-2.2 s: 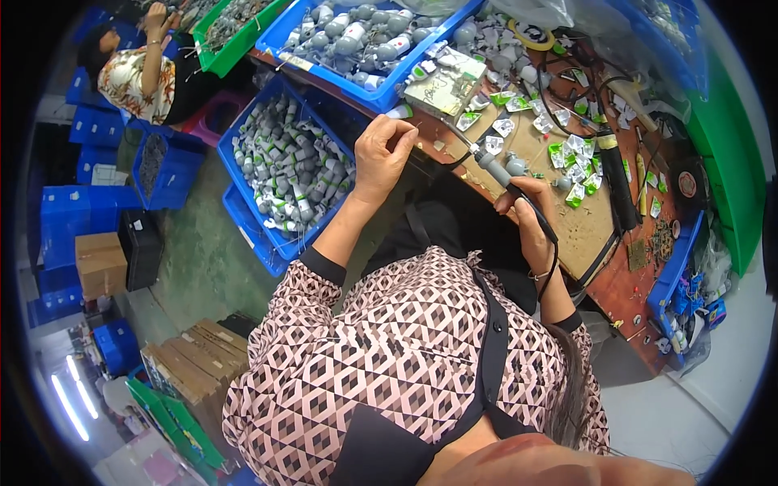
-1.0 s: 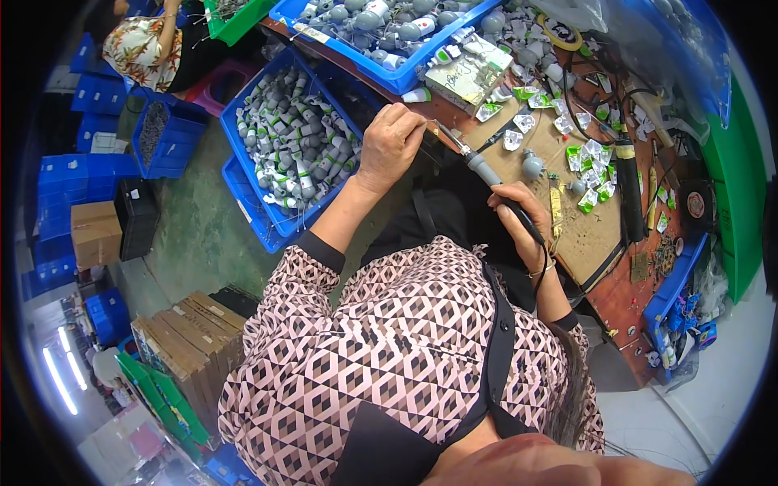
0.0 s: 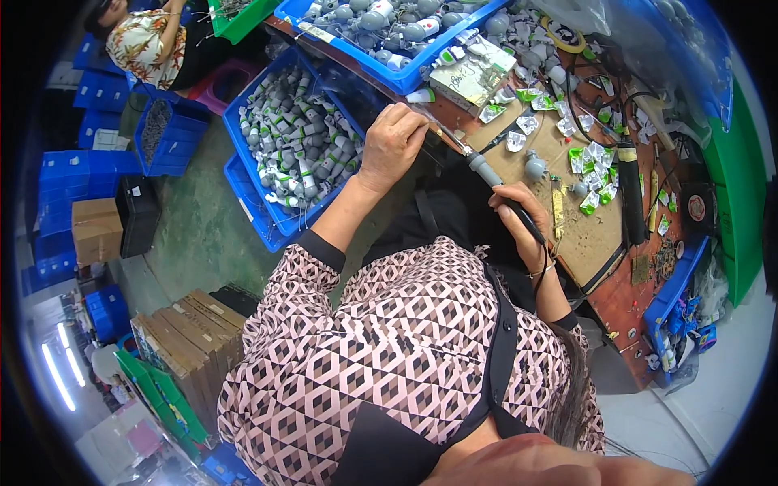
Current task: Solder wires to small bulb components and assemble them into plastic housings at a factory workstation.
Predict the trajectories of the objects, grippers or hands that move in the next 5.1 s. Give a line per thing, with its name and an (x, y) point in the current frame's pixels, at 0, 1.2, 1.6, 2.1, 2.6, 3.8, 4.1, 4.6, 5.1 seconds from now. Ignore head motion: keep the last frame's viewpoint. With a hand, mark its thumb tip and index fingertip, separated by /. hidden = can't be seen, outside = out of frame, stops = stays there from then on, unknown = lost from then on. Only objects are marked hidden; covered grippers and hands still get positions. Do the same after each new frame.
gray and black soldering iron: (490, 176) (580, 250) (572, 248) (565, 246) hidden (563, 244) (560, 244) stops
wired gray bulb assembly: (541, 170) (556, 179) stops
left hand: (423, 127)/(422, 124) (537, 183)/(547, 175) (538, 177)/(545, 174) (540, 179)/(543, 178) (537, 179)/(546, 172) (532, 173)/(538, 174) (539, 178)/(543, 177) stops
right hand: (499, 210)/(492, 191) (570, 278)/(584, 265) (561, 277)/(574, 264) (555, 276)/(568, 261) unknown

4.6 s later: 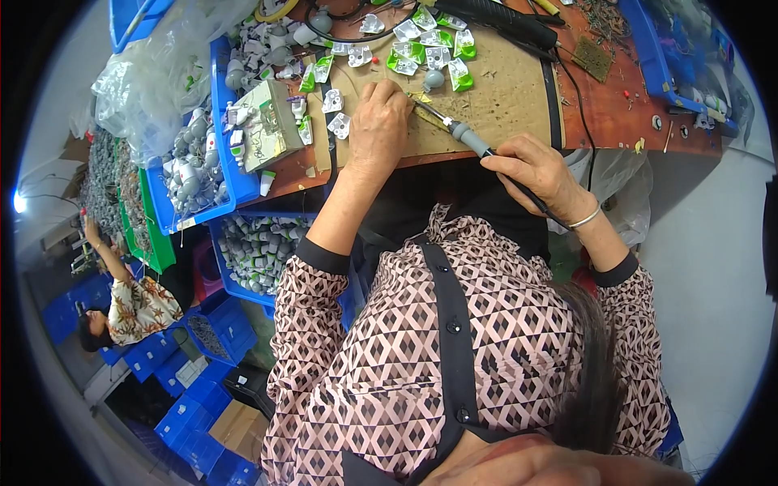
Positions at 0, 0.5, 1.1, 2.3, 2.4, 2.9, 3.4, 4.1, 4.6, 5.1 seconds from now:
gray and black soldering iron: (475, 143) (474, 143) (477, 139) hidden hidden (468, 143) (468, 145) (471, 144) (472, 144) outside

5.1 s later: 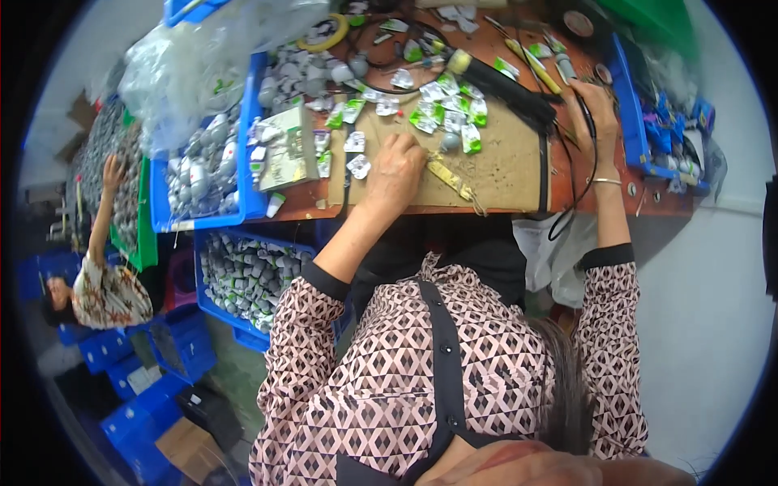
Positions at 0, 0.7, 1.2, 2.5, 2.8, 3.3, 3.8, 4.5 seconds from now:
gray and black soldering iron: (571, 80) hidden hidden hidden hidden (563, 65) stops
wired gray bulb assembly: (430, 153) hidden hidden (432, 157) (435, 153) (407, 164) (419, 171) (398, 155)
left hand: (419, 160)/(419, 160) (453, 141)/(449, 139) (415, 157)/(418, 152) (424, 159)/(423, 156) (427, 163)/(426, 155) (388, 165)/(374, 138) (408, 176)/(418, 150) (312, 157)/(301, 147)
right hand: (574, 99)/(571, 83) (572, 64)/(562, 45) (501, 135)/(484, 117) (449, 163)/(451, 155) (477, 166)/(478, 159) (519, 149)/(525, 135) (370, 115)/(371, 117) (332, 133)/(342, 128)

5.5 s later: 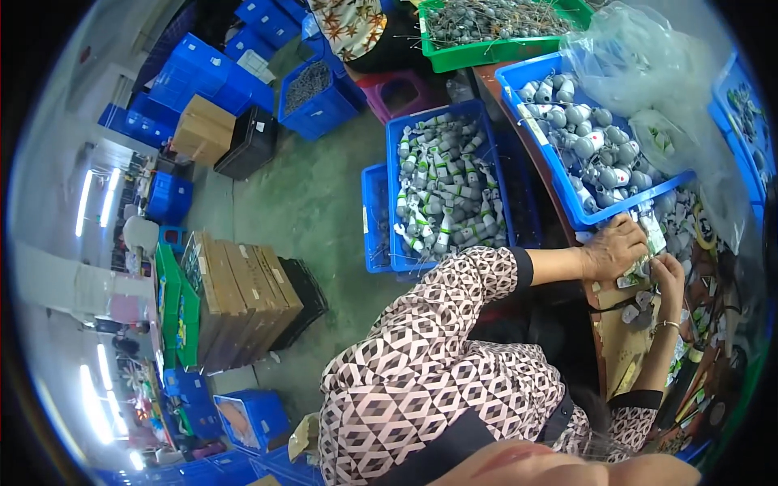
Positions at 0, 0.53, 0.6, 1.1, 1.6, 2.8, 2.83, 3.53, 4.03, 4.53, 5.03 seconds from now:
wired gray bulb assembly: (641, 316) (645, 312) (644, 315) (644, 312) (643, 312) (650, 319) (650, 319) (650, 319) (650, 319) (651, 318) (665, 330)
yellow utility knife: (626, 377) (626, 377) (626, 377) (626, 377) (626, 377) (626, 377) (626, 377) (626, 377) (626, 377) (626, 402) hidden
left hand: (636, 258)/(641, 253) (630, 245)/(642, 242) (630, 247)/(641, 244) (628, 246)/(639, 242) (626, 243)/(639, 239) (627, 236)/(638, 234) (627, 236)/(638, 234) (623, 235)/(634, 232) (638, 292)/(659, 278) (634, 307)/(654, 306) (656, 329)/(675, 330)
right hand: (655, 259)/(655, 270) (645, 248)/(641, 254) (646, 248)/(641, 255) (645, 246)/(642, 254) (643, 245)/(646, 251) outside/(542, 485) outside/(544, 485) (642, 233)/(643, 237) (658, 332)/(669, 328) (616, 406)/(623, 410) (656, 338)/(664, 336)

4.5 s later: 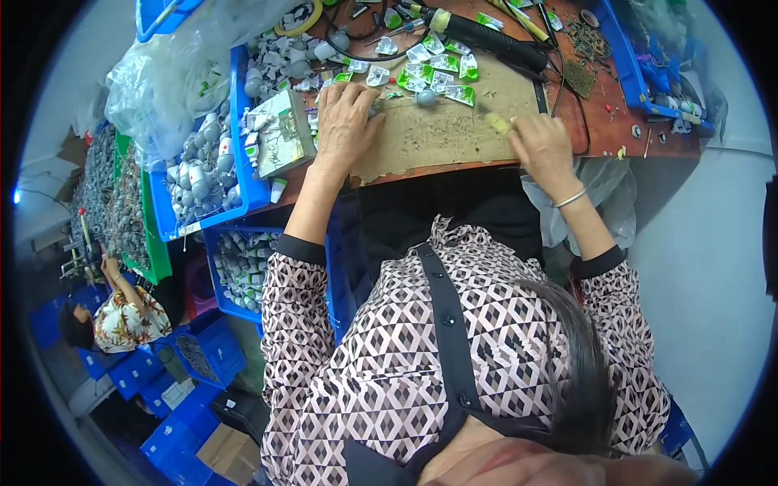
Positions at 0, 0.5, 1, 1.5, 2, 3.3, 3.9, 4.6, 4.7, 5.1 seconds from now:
wired gray bulb assembly: (389, 96) (392, 85) (415, 101) (418, 128) (440, 131) (526, 168) (523, 183) (505, 255) (486, 257) (436, 196)
white plastic housing half: (358, 134) (358, 134) (358, 134) (358, 134) (359, 138) (409, 130) (410, 132) (430, 140) stops
tiny red button: (391, 80) hidden hidden hidden hidden hidden (406, 133) (430, 140) stops
left hand: (378, 116)/(377, 90) (393, 95)/(391, 70) (408, 107)/(401, 81) (435, 136)/(409, 98) (350, 153)/(350, 128) (386, 114)/(380, 114) (408, 142)/(400, 125) (426, 153)/(426, 139) (429, 153)/(426, 139) (429, 171)/(438, 171)
right hand: (508, 137)/(515, 128) (414, 89)/(415, 75) (433, 63)/(425, 80) (436, 99)/(435, 108) (462, 123)/(468, 125) (553, 162)/(554, 166) (548, 181)/(550, 183) (522, 256)/(532, 248) (492, 234)/(501, 231) (445, 159)/(446, 168)

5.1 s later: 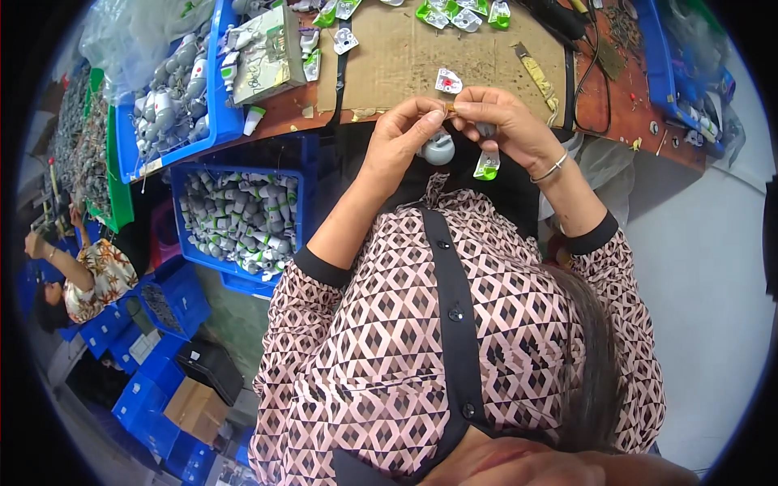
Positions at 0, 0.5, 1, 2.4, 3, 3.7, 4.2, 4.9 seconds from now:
wired gray bulb assembly: (442, 143) (439, 133) (436, 114) (430, 112) (427, 105) (423, 87) stops
yellow utility knife: (536, 75) (536, 75) (536, 75) (536, 75) (536, 75) (522, 60) (460, 56) (461, 56)
white plastic housing half: (449, 81) (444, 81) (439, 79) (434, 76) (429, 71) (422, 55) stops
left hand: (437, 114)/(446, 117) (441, 100)/(437, 104) (436, 84)/(428, 95) (429, 82)/(435, 80) (424, 70)/(427, 68) (418, 54)/(420, 55) stops
right hand: (458, 103)/(456, 115) (452, 95)/(462, 90) (446, 79)/(458, 76) (444, 100)/(445, 72) (447, 88)/(451, 61) (519, 61)/(521, 46) (466, 59)/(457, 47) (466, 54)/(458, 46)

